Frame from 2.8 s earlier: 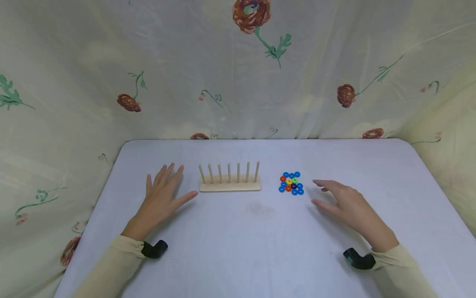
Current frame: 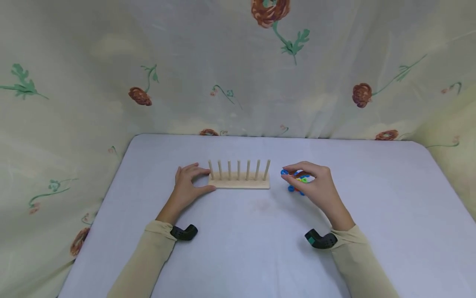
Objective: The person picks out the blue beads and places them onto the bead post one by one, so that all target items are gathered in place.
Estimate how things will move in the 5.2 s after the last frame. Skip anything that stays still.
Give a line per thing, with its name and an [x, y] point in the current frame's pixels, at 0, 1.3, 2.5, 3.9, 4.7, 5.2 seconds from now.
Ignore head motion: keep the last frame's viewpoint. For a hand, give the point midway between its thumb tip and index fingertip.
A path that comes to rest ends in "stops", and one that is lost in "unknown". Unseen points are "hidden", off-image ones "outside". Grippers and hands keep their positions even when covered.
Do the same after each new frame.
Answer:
blue bead: [285, 172] [212, 159] [215, 178] stops
right hand: [286, 173] [218, 159] [215, 155] [308, 168] [309, 182] [309, 183]

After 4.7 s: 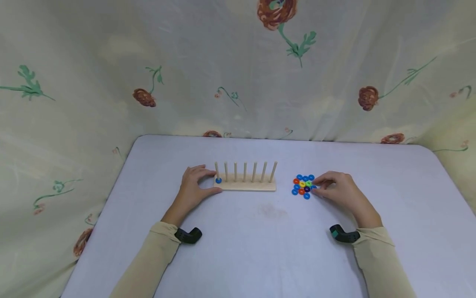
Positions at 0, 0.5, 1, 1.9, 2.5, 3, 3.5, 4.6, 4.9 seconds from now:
blue bead: [313, 188] [313, 188] [316, 184] [316, 182] [315, 181] [311, 177] [296, 168] [242, 161] [229, 162]
right hand: [313, 185] [313, 186] [314, 182] [314, 182] [313, 179] [310, 176] [296, 167] [245, 160] [233, 162]

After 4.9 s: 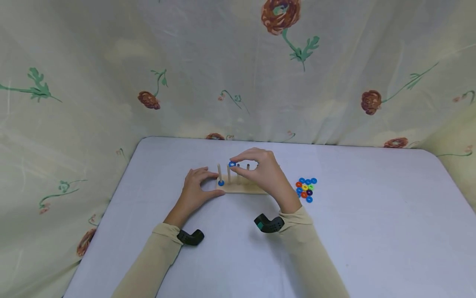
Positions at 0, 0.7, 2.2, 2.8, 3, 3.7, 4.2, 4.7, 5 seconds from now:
blue bead: [232, 164] [220, 164] [221, 181] stops
right hand: [236, 164] [225, 163] [225, 162] [237, 156] [244, 154] [292, 158] [311, 170] [315, 178] [314, 179]

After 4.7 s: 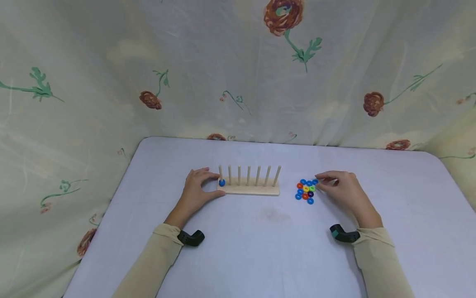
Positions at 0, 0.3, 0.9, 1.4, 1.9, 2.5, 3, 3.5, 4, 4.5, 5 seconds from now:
blue bead: [315, 181] [315, 182] [316, 183] [318, 182] [318, 180] [316, 179] [307, 171] [288, 164] [273, 158] [245, 161] [227, 164]
right hand: [316, 179] [315, 180] [316, 182] [316, 181] [316, 179] [315, 178] [306, 171] [288, 164] [274, 159] [247, 162] [231, 165]

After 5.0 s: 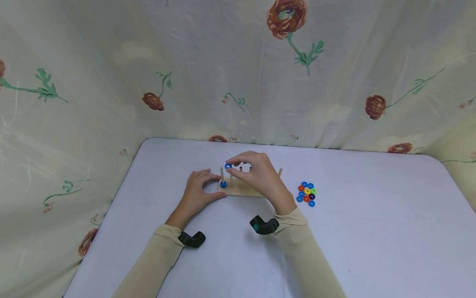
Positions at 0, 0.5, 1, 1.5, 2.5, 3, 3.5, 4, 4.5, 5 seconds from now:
blue bead: [228, 166] [221, 167] [222, 168] [223, 182] stops
right hand: [233, 166] [227, 166] [226, 164] [225, 162] [247, 162] [285, 167] [303, 182] [311, 198] stops

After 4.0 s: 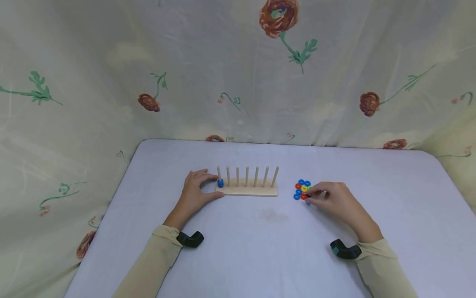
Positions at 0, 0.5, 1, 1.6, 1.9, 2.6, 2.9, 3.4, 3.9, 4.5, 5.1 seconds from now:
blue bead: [308, 201] [308, 199] [309, 199] [310, 197] [309, 194] [301, 183] [292, 174] [268, 163] [239, 163] [221, 167] [218, 168]
right hand: [307, 195] [309, 198] [309, 198] [309, 197] [309, 194] [301, 182] [292, 174] [269, 164] [242, 163] [226, 166] [223, 166]

